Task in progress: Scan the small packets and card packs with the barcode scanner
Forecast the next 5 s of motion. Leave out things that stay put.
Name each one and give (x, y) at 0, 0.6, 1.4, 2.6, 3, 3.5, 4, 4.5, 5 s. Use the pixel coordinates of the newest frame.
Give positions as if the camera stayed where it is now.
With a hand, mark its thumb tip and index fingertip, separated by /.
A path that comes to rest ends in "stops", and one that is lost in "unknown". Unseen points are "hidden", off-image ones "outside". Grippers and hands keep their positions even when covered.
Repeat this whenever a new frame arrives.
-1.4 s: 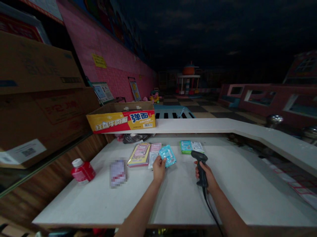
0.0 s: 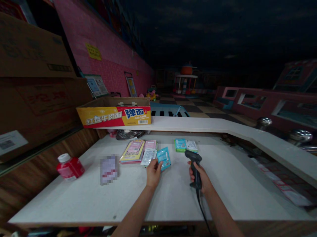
black barcode scanner: (195, 167) (202, 164) (201, 163) (202, 165) (202, 166) (192, 170) (185, 182) (190, 177) (197, 174)
blue packet: (164, 159) (183, 143) (189, 142) (191, 145) stops
white packet: (148, 157) (148, 157) (148, 157) (151, 157) (157, 158) (159, 165) (160, 166) stops
left hand: (162, 163)/(161, 164) (184, 145)/(181, 146) (189, 148)/(189, 144) (153, 158)/(145, 156) (155, 162)/(152, 156) (157, 163)/(156, 159) (157, 164)/(156, 159) (157, 164)/(157, 161) (158, 166)/(158, 162)
right hand: (193, 162)/(189, 164) (203, 159)/(198, 160) (203, 158)/(197, 159) (202, 162)/(198, 162) (203, 163)/(198, 163) (189, 166)/(186, 168) (181, 189)/(182, 187) (185, 175)/(184, 176) (196, 171)/(193, 171)

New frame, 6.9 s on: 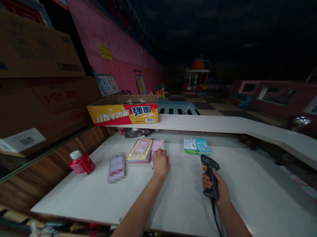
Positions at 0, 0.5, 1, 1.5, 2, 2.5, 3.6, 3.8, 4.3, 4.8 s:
black barcode scanner: (211, 174) (212, 176) (212, 176) (204, 178) (193, 187) (192, 185) (215, 174) stops
white packet: (157, 157) (159, 158) (162, 160) (160, 160) (159, 161) (159, 161) (165, 159) (179, 155) (202, 141) (209, 143)
left hand: (168, 156)/(167, 152) (162, 164)/(160, 162) (161, 167)/(159, 158) (159, 162)/(157, 157) (157, 162)/(157, 157) (157, 162)/(157, 157) (163, 160)/(160, 161) (175, 155)/(172, 156) (198, 142)/(196, 141) (188, 144)/(184, 141)
right hand: (211, 169)/(205, 169) (212, 171)/(207, 171) (212, 172)/(207, 171) (201, 173)/(197, 174) (187, 194)/(188, 190) (186, 191)/(188, 189) (218, 170)/(212, 172) (218, 169)/(212, 171) (219, 167)/(214, 172) (218, 166)/(212, 169)

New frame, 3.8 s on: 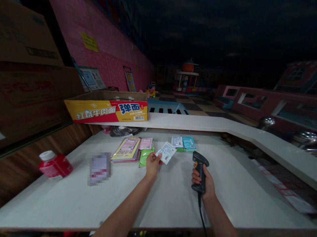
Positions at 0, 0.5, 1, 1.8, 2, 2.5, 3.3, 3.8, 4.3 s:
white packet: (166, 153) (188, 139) (194, 142) stops
left hand: (162, 154)/(159, 155) (186, 141)/(184, 140) (175, 143)/(172, 141) (184, 149)/(178, 140) (184, 152)/(180, 140) (188, 149)/(183, 138) (188, 148)/(180, 138) (176, 149)/(172, 141) (152, 153)/(149, 146)

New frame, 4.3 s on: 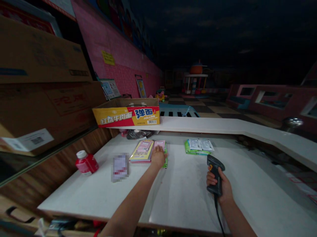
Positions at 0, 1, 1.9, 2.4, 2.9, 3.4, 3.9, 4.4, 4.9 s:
black barcode scanner: (215, 172) (212, 173) (197, 181) (215, 171) (216, 169) (216, 168) (215, 169) (217, 171) (217, 172)
pink packet: (159, 145) (165, 153) (162, 155) (166, 156) (196, 142) (202, 141) (202, 145) stops
left hand: (166, 154)/(162, 147) (163, 155)/(164, 156) (159, 157)/(161, 157) (164, 156)/(165, 158) (195, 144)/(193, 144) (197, 141)/(195, 142) (185, 150)/(186, 150) (164, 160)/(160, 155) (166, 163)/(159, 153)
right hand: (216, 168)/(211, 168) (212, 168)/(207, 169) (193, 178)/(191, 181) (216, 165)/(210, 168) (218, 163)/(212, 165) (217, 162)/(213, 166) (218, 164)/(212, 165) (218, 167)/(214, 167) (218, 167)/(214, 168)

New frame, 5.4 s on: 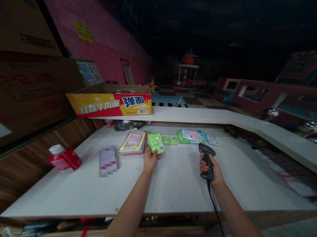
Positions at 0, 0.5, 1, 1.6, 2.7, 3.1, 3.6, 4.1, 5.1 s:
black barcode scanner: (207, 159) (189, 167) (189, 167) (206, 157) (206, 157) (205, 157) (206, 158) (206, 159) (202, 176)
green packet: (157, 144) (156, 144) (156, 144) (160, 144) (192, 134) stops
green packet: (170, 140) (170, 140) (170, 140) (170, 140) (170, 140) (172, 141) (175, 155) (174, 153) (167, 152)
left hand: (158, 148)/(154, 148) (157, 148)/(154, 148) (157, 149)/(154, 148) (161, 149)/(158, 148) (185, 136)/(185, 137) (175, 145)/(172, 140) (176, 157)/(170, 150) (173, 152)/(167, 147) (164, 146)/(161, 149)
right hand: (208, 155)/(203, 157) (187, 164)/(183, 165) (184, 164)/(183, 167) (208, 154)/(203, 155) (208, 151)/(201, 153) (207, 152)/(202, 154) (208, 153)/(202, 154) (207, 154)/(202, 156) (197, 174)/(195, 177)

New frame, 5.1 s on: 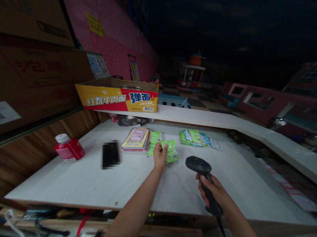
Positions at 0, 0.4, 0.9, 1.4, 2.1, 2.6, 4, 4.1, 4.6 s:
black barcode scanner: (204, 179) (205, 160) (206, 159) (206, 159) (206, 160) (206, 161) (189, 173) (190, 172) (208, 162)
green packet: (170, 151) (171, 152) (183, 142) (195, 134) (193, 137) stops
pink packet: (137, 135) (137, 135) (137, 135) (137, 135) (137, 133) (129, 139) (161, 145) (161, 145) (165, 146)
left hand: (167, 145)/(164, 147) (168, 145)/(165, 147) (180, 142)/(175, 139) (187, 133)/(186, 132) (140, 137)/(132, 134) (126, 139)/(121, 140) (160, 148)/(157, 145) (160, 148)/(157, 145) (164, 147)/(161, 149)
right hand: (199, 176)/(196, 179) (207, 155)/(201, 157) (209, 153)/(203, 154) (208, 154)/(203, 155) (207, 156)/(203, 156) (208, 157)/(203, 157) (183, 170)/(184, 174) (184, 169)/(184, 172) (210, 157)/(203, 159)

